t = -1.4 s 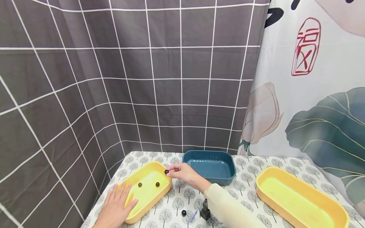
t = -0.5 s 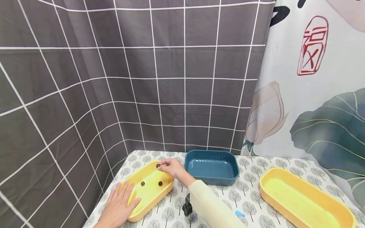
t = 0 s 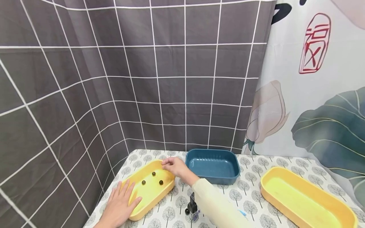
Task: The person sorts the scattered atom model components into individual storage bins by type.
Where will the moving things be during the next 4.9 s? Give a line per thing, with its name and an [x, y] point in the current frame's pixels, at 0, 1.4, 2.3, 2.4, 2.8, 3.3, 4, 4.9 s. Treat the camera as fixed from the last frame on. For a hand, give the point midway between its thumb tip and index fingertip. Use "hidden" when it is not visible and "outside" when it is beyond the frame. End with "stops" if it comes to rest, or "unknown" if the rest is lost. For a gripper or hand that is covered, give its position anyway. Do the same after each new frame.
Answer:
dark glass marble: [187, 211] [187, 211] [187, 211] [187, 211] [187, 211] [187, 211] [187, 206] [185, 193]
right hand: [164, 168] [183, 194] [189, 207] [188, 208] [188, 212] [188, 214] [190, 211] [188, 198]

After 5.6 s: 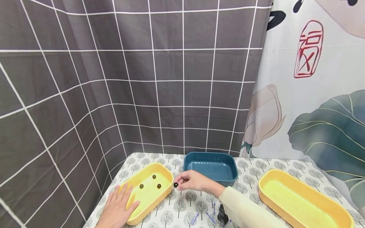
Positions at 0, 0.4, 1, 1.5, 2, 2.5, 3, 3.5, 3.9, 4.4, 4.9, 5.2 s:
dark glass marble: [176, 185] [170, 181] [162, 175] [155, 172] [152, 171] [150, 170] [145, 182] stops
right hand: [178, 189] [172, 185] [163, 179] [156, 176] [153, 175] [152, 173] [155, 173] [161, 171] [170, 170] [181, 169] [189, 171] [195, 172]

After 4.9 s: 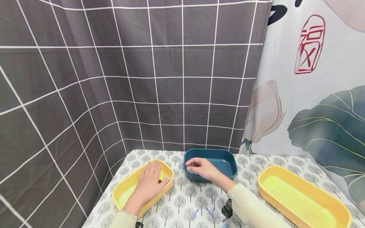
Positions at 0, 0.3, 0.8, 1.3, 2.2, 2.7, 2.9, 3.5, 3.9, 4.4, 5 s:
left hand: [167, 170] [172, 169] [181, 166] [189, 166] [196, 165] [197, 162] stops
right hand: [188, 168] [195, 169] [205, 172] [214, 179] [231, 189] [239, 197] [243, 201] [244, 209] [243, 213] stops

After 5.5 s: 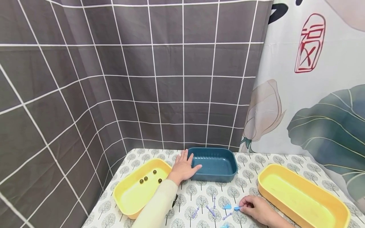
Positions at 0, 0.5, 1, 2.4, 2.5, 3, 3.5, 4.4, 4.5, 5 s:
light blue teardrop-shaped plastic piece: [237, 208] [233, 201] [231, 190] [218, 161] [217, 160] [215, 156] [214, 154] [210, 163] stops
right hand: [243, 212] [239, 204] [236, 192] [223, 163] [223, 162] [221, 158] [220, 156] [220, 154] [221, 154] [225, 159]

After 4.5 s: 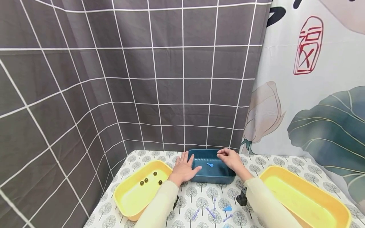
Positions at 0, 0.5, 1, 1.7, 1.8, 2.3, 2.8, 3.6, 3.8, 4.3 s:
right hand: [221, 156] [225, 161] [223, 170] [229, 186] [229, 188] [230, 198] [230, 205] [230, 209] stops

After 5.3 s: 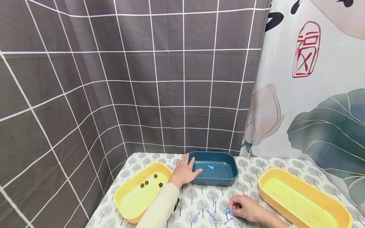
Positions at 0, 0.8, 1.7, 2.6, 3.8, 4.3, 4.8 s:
light blue teardrop-shaped plastic piece: [228, 212] [227, 196] [226, 179] [222, 168] [221, 159] [221, 157] [219, 169]
right hand: [234, 215] [232, 201] [231, 183] [227, 171] [227, 161] stops

